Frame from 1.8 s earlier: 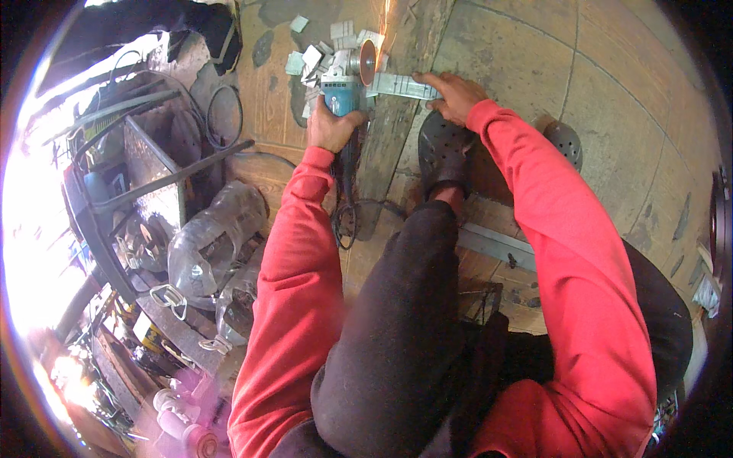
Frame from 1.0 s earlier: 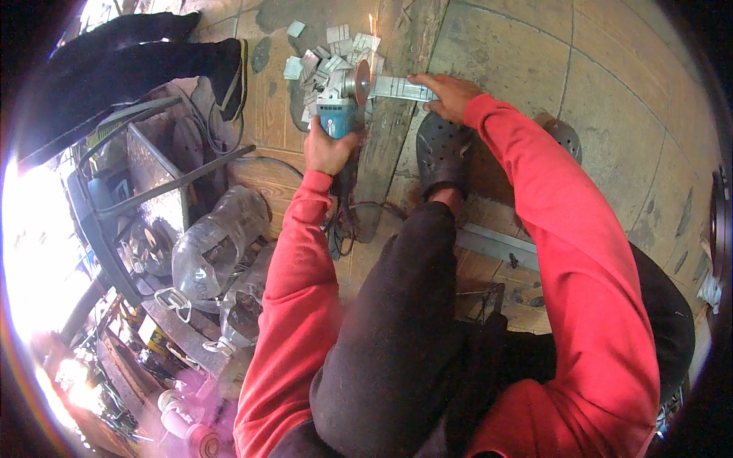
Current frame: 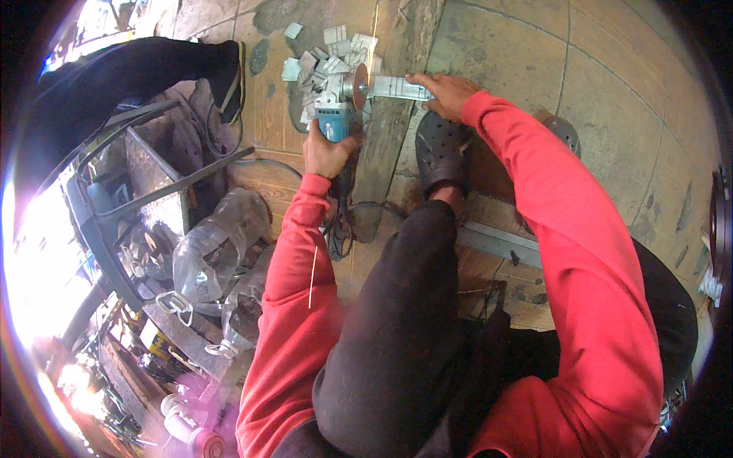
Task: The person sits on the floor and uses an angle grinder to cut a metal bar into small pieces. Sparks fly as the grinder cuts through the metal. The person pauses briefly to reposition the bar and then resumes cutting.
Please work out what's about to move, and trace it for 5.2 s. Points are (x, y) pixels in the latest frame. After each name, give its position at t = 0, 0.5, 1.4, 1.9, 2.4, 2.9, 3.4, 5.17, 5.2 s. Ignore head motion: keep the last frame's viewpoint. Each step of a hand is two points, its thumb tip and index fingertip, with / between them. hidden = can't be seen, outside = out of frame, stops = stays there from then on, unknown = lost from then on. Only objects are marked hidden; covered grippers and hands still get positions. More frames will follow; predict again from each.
teal angle grinder: (334, 126) (335, 109) (331, 131) (336, 112) (334, 120) (332, 127) (334, 127) (334, 115) (336, 115)
left hand: (352, 135)/(324, 119) (354, 119)/(325, 105) (350, 140)/(320, 124) (352, 123)/(322, 108) (353, 127)/(323, 113) (351, 137)/(315, 118) (355, 136)/(316, 119) (355, 123)/(327, 109) (355, 124)/(327, 110)

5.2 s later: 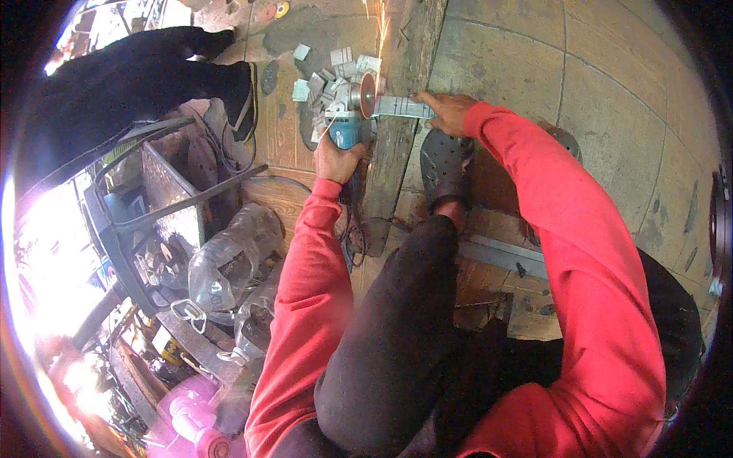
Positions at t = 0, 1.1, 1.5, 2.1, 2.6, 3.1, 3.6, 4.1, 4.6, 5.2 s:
teal angle grinder: (345, 134) (308, 178) (296, 214) (319, 284) (362, 267) (350, 229) (348, 211) (332, 182) (326, 179) (321, 197)
flat marked metal bar: (405, 108) (425, 106) stops
left hand: (362, 142)/(336, 129) (307, 178)/(321, 168) (257, 203)/(284, 178) (278, 226)/(304, 201) (368, 217)/(376, 190) (357, 231)/(355, 212) (352, 206)/(348, 198) (332, 178)/(334, 179) (347, 184)/(324, 196) (300, 164)/(283, 157)
right hand: (429, 125)/(413, 99) (391, 111)/(386, 54) (372, 338)/(317, 277) (418, 325)/(343, 327) (438, 329)/(398, 320) (673, 306)/(706, 286) (649, 373)/(683, 354) (611, 398)/(646, 375) (613, 390)/(646, 370) (547, 433)/(569, 419)

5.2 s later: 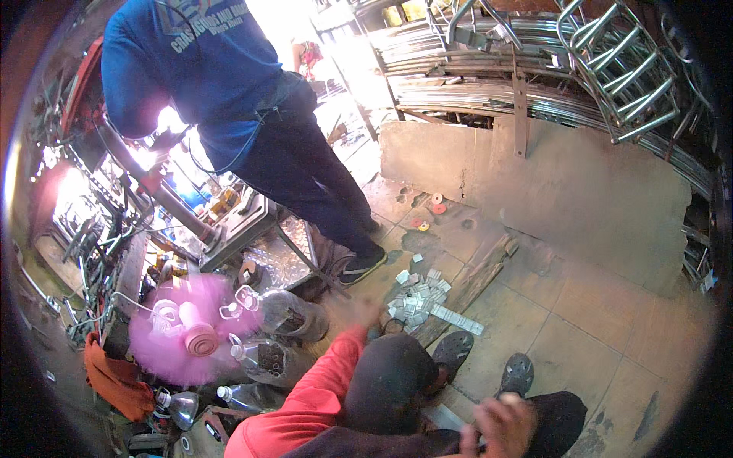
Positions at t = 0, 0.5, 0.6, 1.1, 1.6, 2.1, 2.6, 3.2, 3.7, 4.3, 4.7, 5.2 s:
left hand: (380, 307)/(373, 297) (462, 344)/(472, 312) (443, 354)/(453, 329) (441, 351)/(450, 326) (445, 350)/(453, 325) (464, 354)/(473, 334) (521, 356)/(533, 335) (522, 348)/(538, 311) (519, 346)/(528, 315) (481, 366)/(498, 336) (543, 396)/(559, 348) (464, 334)/(461, 310)
right hand: (468, 430)/(483, 408) (434, 437)/(450, 414) (435, 439)/(447, 414) (435, 444)/(446, 414) (441, 435)/(455, 406) (463, 430)/(468, 402) (430, 413)/(442, 364) (546, 298)/(549, 265) (487, 327)/(490, 300) (506, 337)/(507, 328) (526, 341)/(521, 328) (605, 376)/(622, 353)

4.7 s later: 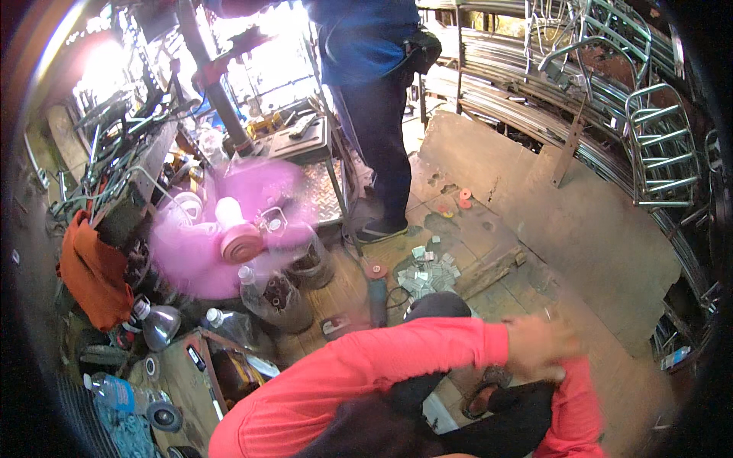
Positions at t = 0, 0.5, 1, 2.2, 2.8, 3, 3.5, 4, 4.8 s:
teal angle grinder: (378, 300) (378, 300) (378, 300) (378, 300) (378, 300) (379, 299) (382, 297) (357, 309) (410, 278)
left hand: (559, 368)/(575, 331) (490, 308)/(490, 288) (515, 329)/(519, 313) (516, 339)/(520, 328) (491, 342)/(499, 318) (497, 344)/(506, 320) (407, 276)/(406, 272) (370, 307)/(350, 295) (425, 270)/(424, 274)
right hand: (533, 333)/(530, 320) (590, 378)/(603, 366) (568, 387)/(586, 374) (539, 391)/(570, 375) (533, 364)/(553, 358) (534, 353)/(553, 351) (528, 341)/(535, 337) (454, 308)/(460, 307) (410, 306)/(415, 297)

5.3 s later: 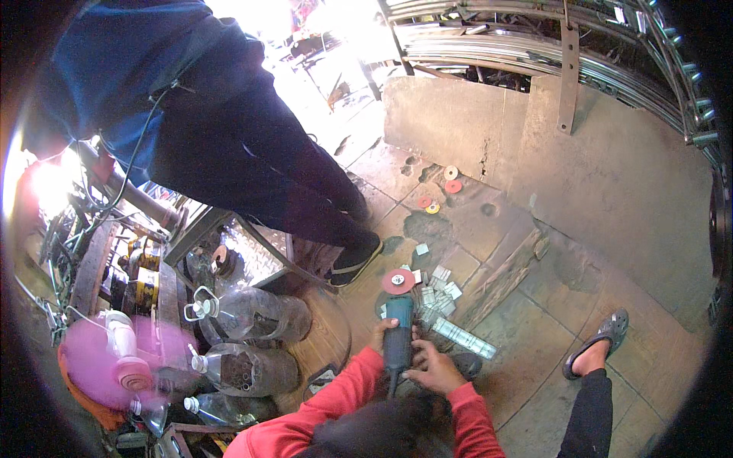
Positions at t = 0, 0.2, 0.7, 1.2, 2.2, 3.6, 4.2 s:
teal angle grinder: (399, 324) (391, 325) (389, 336) (378, 338) (388, 337) (398, 328) (399, 328)
flat marked metal bar: (464, 338) (464, 338) (464, 338) (458, 335) (452, 329) stops
left hand: (394, 320)/(411, 322) (385, 316)/(407, 318) (381, 327)/(409, 328) (383, 337)/(399, 334) (399, 345)/(393, 326) (408, 337)/(397, 313) (410, 337)/(400, 314)
right hand: (404, 376)/(415, 345) (390, 380)/(395, 342) (380, 386)/(381, 347) (473, 346)/(486, 337) (456, 334)/(470, 339) stops

